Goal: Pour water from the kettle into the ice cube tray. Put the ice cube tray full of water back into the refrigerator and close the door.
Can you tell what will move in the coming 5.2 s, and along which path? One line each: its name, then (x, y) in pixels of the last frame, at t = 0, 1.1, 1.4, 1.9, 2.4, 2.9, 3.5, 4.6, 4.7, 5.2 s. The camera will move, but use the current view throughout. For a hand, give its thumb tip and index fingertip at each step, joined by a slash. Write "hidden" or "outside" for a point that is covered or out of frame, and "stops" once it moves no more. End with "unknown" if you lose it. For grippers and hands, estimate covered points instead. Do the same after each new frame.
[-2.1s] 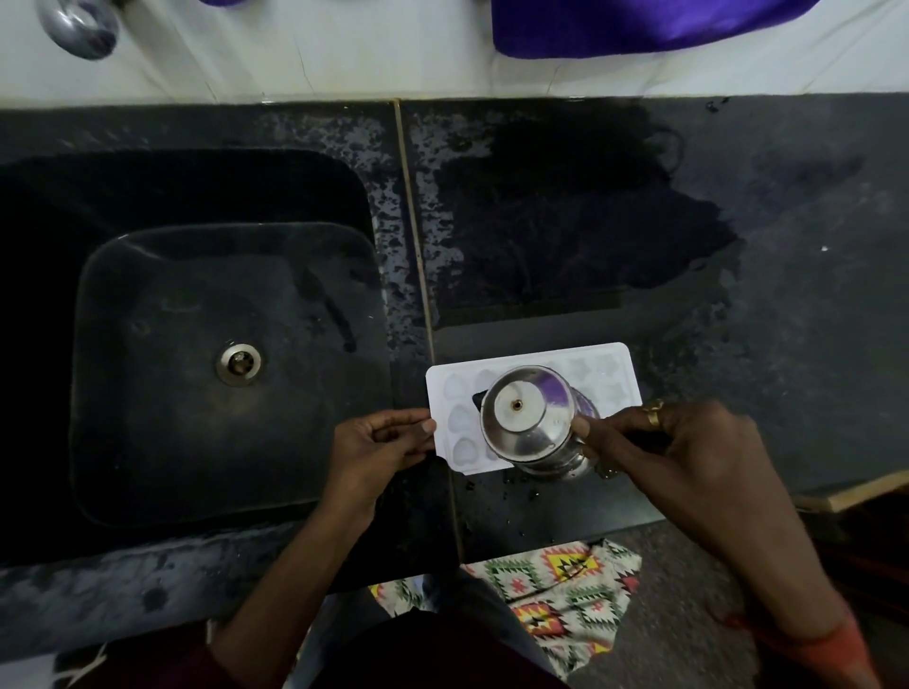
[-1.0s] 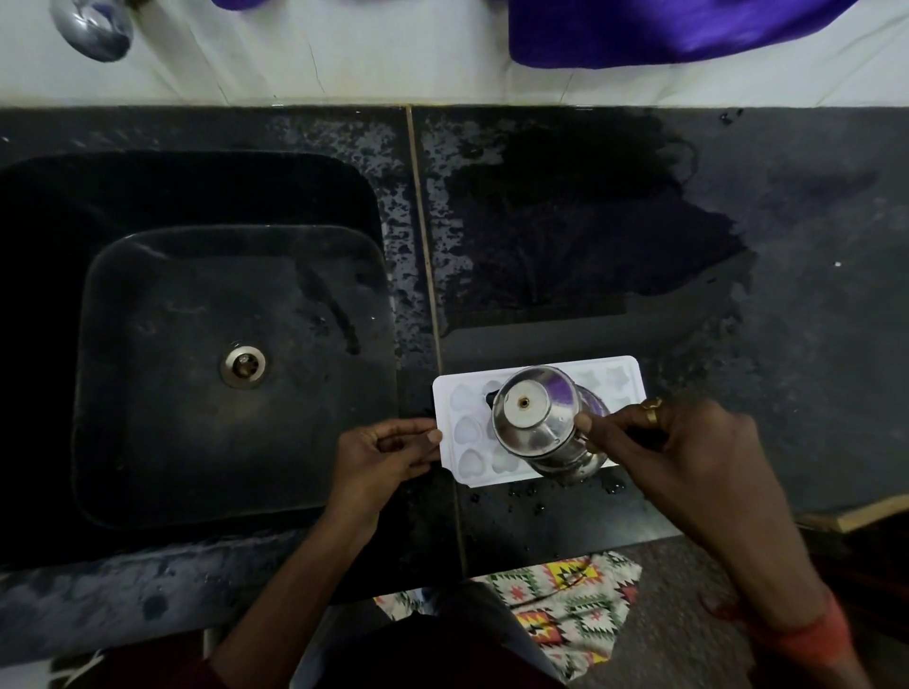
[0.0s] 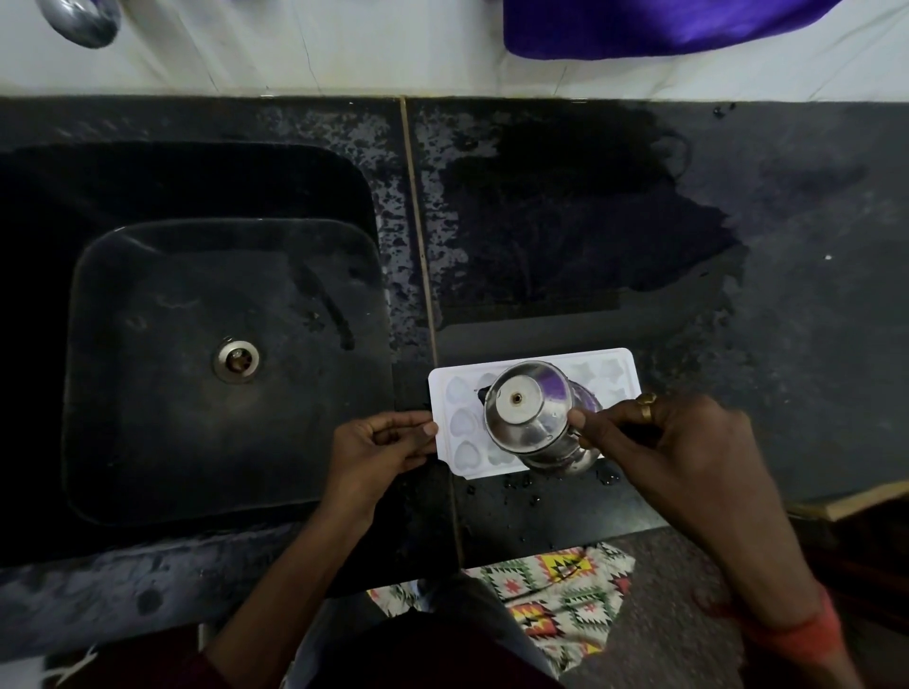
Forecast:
small steel kettle: (540, 415) (535, 270) (510, 277) (500, 284) stops
white ice cube tray: (477, 419) (535, 414) (536, 415) (538, 413) (542, 413) (541, 412) (540, 418) (632, 464) (640, 473) (658, 535)
left hand: (433, 429)/(433, 420) (434, 427)/(434, 419) (434, 427)/(434, 419) (432, 428)/(432, 420) (429, 425)/(432, 419) (433, 419)/(439, 407) (432, 420)/(436, 407) (514, 435)/(521, 425) (523, 436)/(529, 426) (556, 459)/(569, 451)
right hand: (569, 419)/(576, 439) (581, 296)/(572, 316) (553, 302)/(544, 318) (540, 308)/(530, 333) (650, 351)/(644, 351) (644, 384)/(635, 379) (636, 400)/(630, 389) (743, 473)/(737, 460) (750, 488)/(748, 475) (769, 593)/(762, 576)

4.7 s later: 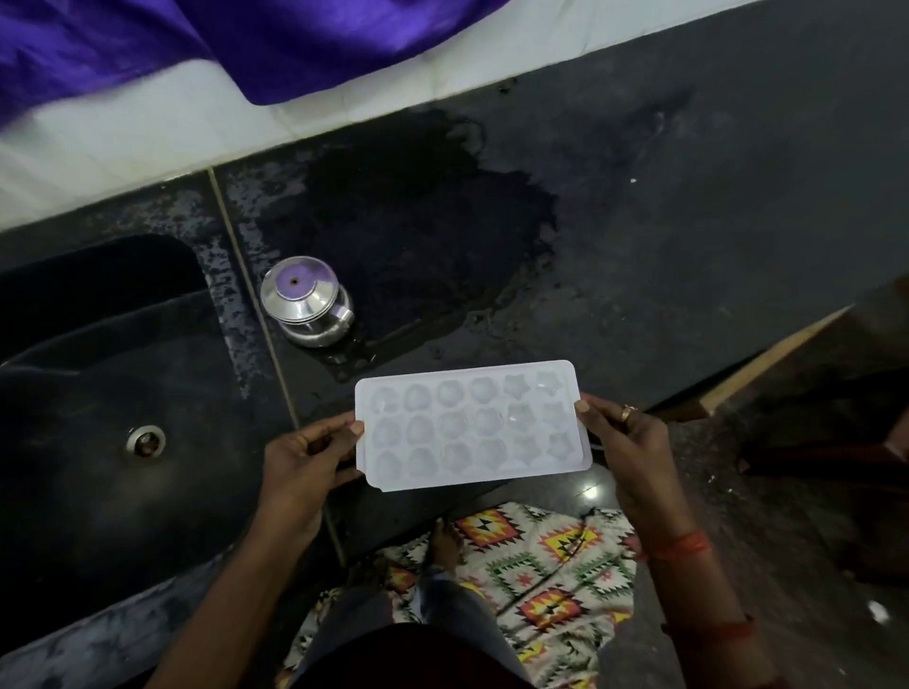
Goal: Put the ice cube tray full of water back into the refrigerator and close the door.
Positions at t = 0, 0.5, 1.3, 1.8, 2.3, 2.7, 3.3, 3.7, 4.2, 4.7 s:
white ice cube tray: (473, 425) (499, 475) (544, 633) outside outside outside outside outside outside hidden
left hand: (358, 426)/(361, 415) (391, 436)/(397, 425) (460, 522)/(472, 514) (575, 661)/(594, 661) outside outside outside outside outside unknown
right hand: (580, 406)/(571, 394) (616, 496)/(607, 482) outside outside outside outside outside outside unknown

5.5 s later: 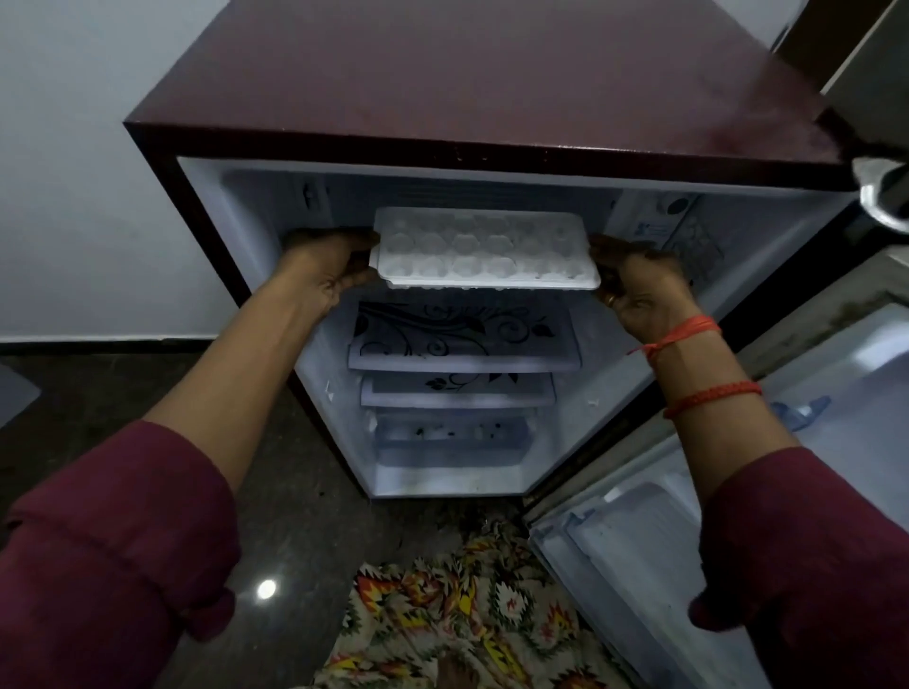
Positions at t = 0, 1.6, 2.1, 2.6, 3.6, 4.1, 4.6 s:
white ice cube tray: (484, 249) hidden hidden (469, 188) stops

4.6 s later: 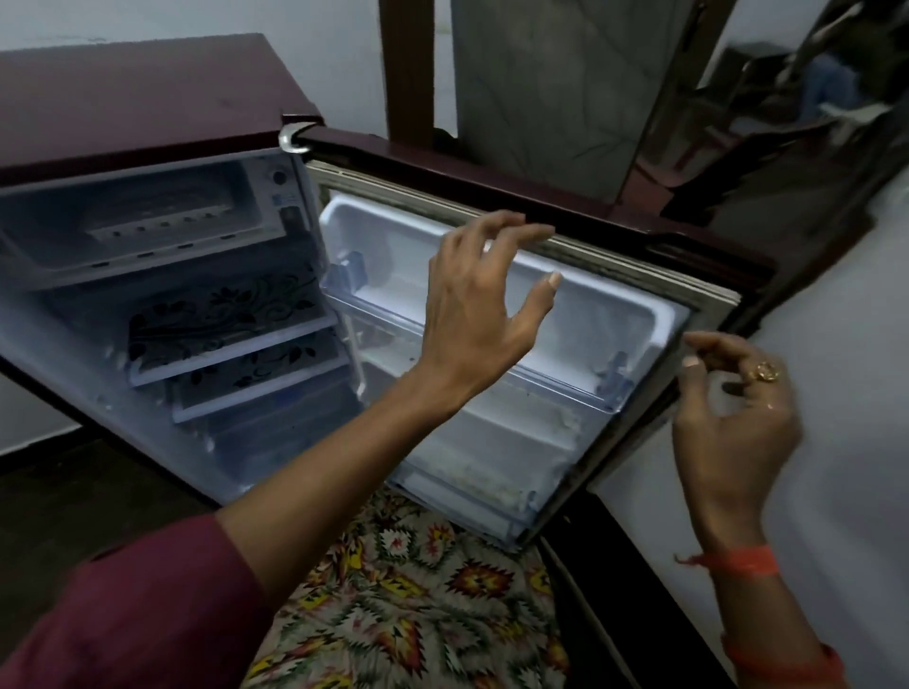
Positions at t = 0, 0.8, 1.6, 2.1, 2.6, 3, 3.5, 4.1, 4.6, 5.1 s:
maroon refrigerator door: (504, 348) (493, 344) (427, 383) (329, 386) (284, 374) (275, 336) (278, 316) (292, 314) stops
left hand: (552, 277)/(541, 236) (678, 244)/(656, 224) (517, 354)/(504, 360) (264, 436)/(287, 407) outside outside outside outside outside outside
right hand: (700, 363)/(695, 342) (763, 344)/(763, 313) (601, 425)/(585, 417) (355, 551)/(352, 533) (97, 561)/(113, 537) outside outside outside outside outside

